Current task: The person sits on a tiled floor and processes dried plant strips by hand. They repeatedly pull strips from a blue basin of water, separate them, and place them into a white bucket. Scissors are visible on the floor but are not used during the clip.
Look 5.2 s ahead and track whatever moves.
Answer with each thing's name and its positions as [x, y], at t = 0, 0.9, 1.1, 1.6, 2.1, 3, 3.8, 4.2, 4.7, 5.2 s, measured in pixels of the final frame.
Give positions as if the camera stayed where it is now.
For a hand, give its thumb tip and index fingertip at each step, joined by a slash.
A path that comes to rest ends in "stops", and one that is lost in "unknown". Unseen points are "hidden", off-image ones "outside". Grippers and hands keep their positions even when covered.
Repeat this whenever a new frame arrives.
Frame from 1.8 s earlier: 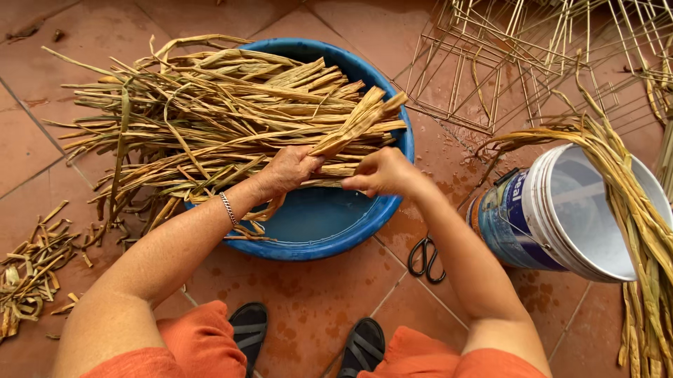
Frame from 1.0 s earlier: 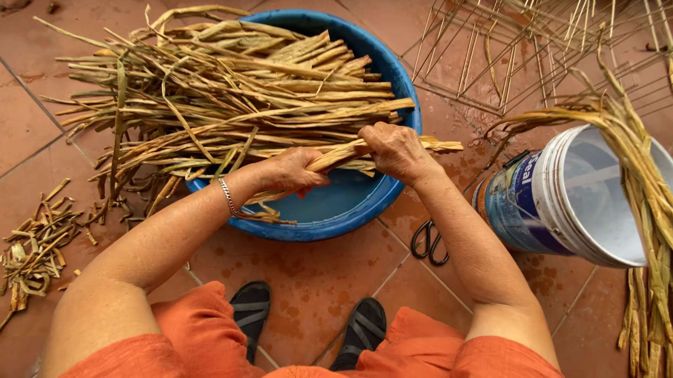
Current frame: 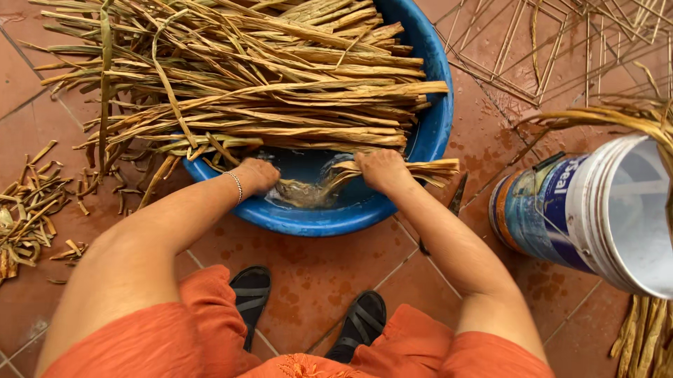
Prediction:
thick bundle of dried plant strips: [336, 176] [372, 145] [408, 157] [501, 116] [597, 138] outside outside outside stops
thin bunch of dried plant strips: hidden hidden hidden hidden hidden hidden hidden hidden [320, 164] [331, 175]
left hand: [269, 181]/[270, 178] [270, 173]/[273, 169] [340, 179]/[352, 107] [337, 153]/[334, 150] [357, 151]/[347, 147] [372, 158]/[382, 142] [295, 161]/[298, 148] [299, 158]/[303, 146] [310, 163]/[308, 160] [320, 180]/[316, 191]
right hand: [368, 168]/[363, 164] [405, 150]/[407, 126] [424, 143]/[425, 120] outside unknown

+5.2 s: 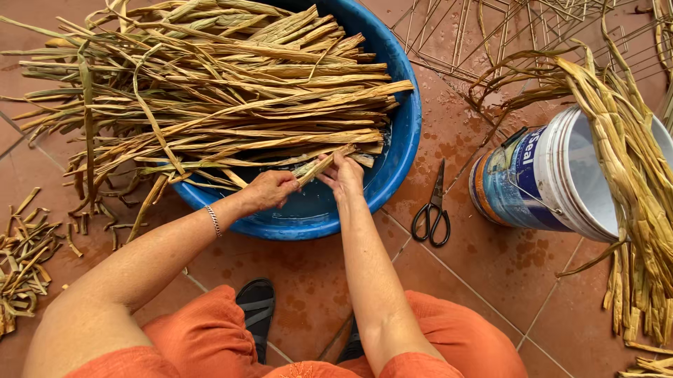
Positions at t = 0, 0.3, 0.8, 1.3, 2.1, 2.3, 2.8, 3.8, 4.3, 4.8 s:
black-handled scissors: [434, 205] [434, 205] [434, 205] [435, 199] [454, 205] [425, 205] [425, 214] [421, 231] stops
thin bunch of dried plant strips: [305, 175] [307, 170] [323, 163] [317, 188] [357, 148] [379, 144] [406, 162] [326, 191] [332, 180] [357, 186]
left hand: [294, 181]/[292, 192] [315, 167]/[317, 166] [333, 155]/[334, 156] [315, 192]/[322, 186] [375, 152]/[380, 145] [393, 143]/[400, 133] [423, 162]/[419, 151] [344, 179]/[344, 181] [368, 169]/[368, 182] [351, 190]/[338, 193]
right hand: [335, 151]/[330, 152] [336, 143]/[331, 141] [349, 127]/[341, 136] [437, 185]/[452, 183] [460, 212]/[441, 195] [442, 225]/[417, 195] [428, 221]/[415, 206] [439, 221]/[466, 211] [376, 158]/[360, 156] [485, 149]/[483, 139]

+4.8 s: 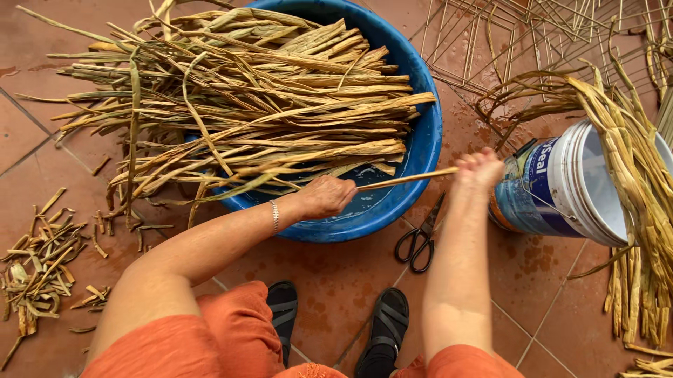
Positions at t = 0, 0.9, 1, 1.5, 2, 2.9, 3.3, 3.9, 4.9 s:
thin bunch of dried plant strips: [363, 188] [309, 206] [305, 203] [325, 211] [340, 198] [320, 214] [325, 209] [335, 190] [362, 181]
left hand: [359, 191]/[346, 193] [245, 181]/[242, 183] [252, 184]/[248, 188] [331, 166]/[328, 159] [347, 173]/[337, 179] [320, 173]/[328, 167] [341, 161]/[338, 161] [335, 164]/[333, 170] [399, 162]/[399, 166]
right hand: [485, 157]/[483, 148] [357, 164]/[362, 171] [339, 167]/[346, 175] [345, 163]/[346, 164] [384, 147]/[371, 149] [358, 176]/[356, 177] [358, 170]/[355, 170] [365, 149]/[362, 140] [422, 211]/[429, 215]

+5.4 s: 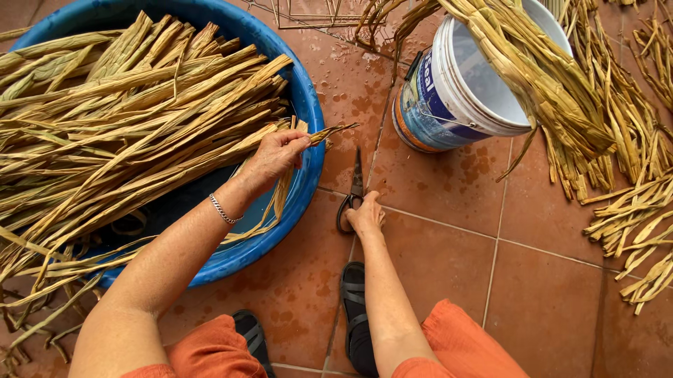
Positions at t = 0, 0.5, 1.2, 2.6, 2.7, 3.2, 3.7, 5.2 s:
black-handled scissors: [355, 195] [369, 188] [355, 178] [348, 221] stops
thin bunch of dried plant strips: [282, 173] [295, 165] [284, 170] [269, 152] [271, 149] [245, 214] [254, 214] [236, 206]
left hand: [309, 140]/[314, 145] [316, 122]/[318, 128] [326, 135]/[325, 139] [268, 160]/[273, 172] [270, 159]/[274, 172] [232, 232]/[224, 233] [248, 190]/[236, 188] [225, 203]/[227, 195]
right hand: [351, 213]/[369, 198] [379, 194]/[354, 186] [349, 180]/[343, 177] [312, 79]/[301, 95] [314, 74]/[303, 91] [283, 154]/[276, 164] [285, 161]/[282, 169] [248, 154]/[244, 158]

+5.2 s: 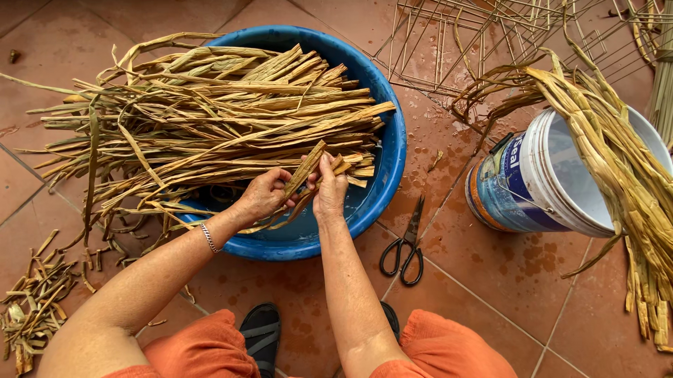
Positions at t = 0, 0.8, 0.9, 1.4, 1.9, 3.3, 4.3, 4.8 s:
thin bunch of dried plant strips: [298, 194] [339, 166] [332, 176] [321, 205] [314, 179] [306, 211] [316, 195] [313, 202]
left hand: [290, 189]/[293, 183] [324, 172]/[319, 176] [314, 183]/[311, 186] [272, 199]/[265, 189] [241, 187]/[242, 189] [290, 184]/[288, 188] [322, 187]/[316, 196] [263, 215]/[260, 216]
right hand: [324, 155]/[320, 157] [399, 102]/[389, 105] [415, 108]/[404, 110] [433, 121]/[420, 125] [424, 132]/[411, 135] [339, 171]/[332, 169] [355, 152]/[348, 154] [378, 153]/[372, 160]

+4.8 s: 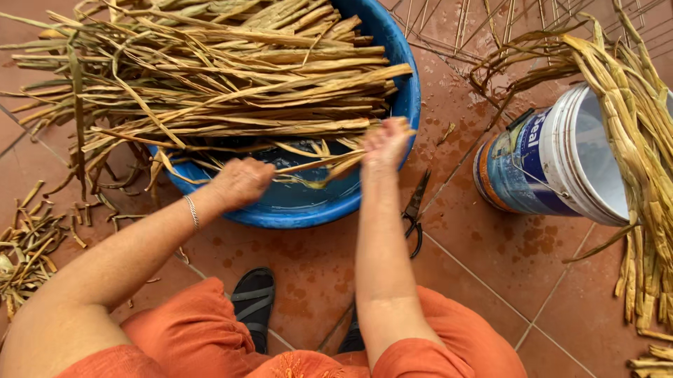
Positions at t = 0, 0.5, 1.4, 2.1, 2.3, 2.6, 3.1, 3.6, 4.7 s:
thin bunch of dried plant strips: [321, 168] [305, 180] [313, 171] [320, 164] [320, 181] [310, 180] [317, 176] [338, 160] [306, 185]
left hand: [268, 177]/[265, 179] [284, 136]/[285, 132] [302, 155]/[301, 155] [328, 162]/[325, 162] [321, 148]/[318, 150] [299, 171]/[292, 173] [325, 140]/[326, 147] [302, 170]/[292, 170] [301, 136]/[302, 133]
right hand: [392, 120]/[385, 128] [336, 139]/[333, 142] [330, 129]/[332, 127] [344, 133]/[341, 139] [351, 142]/[342, 145] [333, 140]/[326, 144] [329, 127]/[322, 129] [434, 111]/[423, 114] [337, 146]/[336, 151]

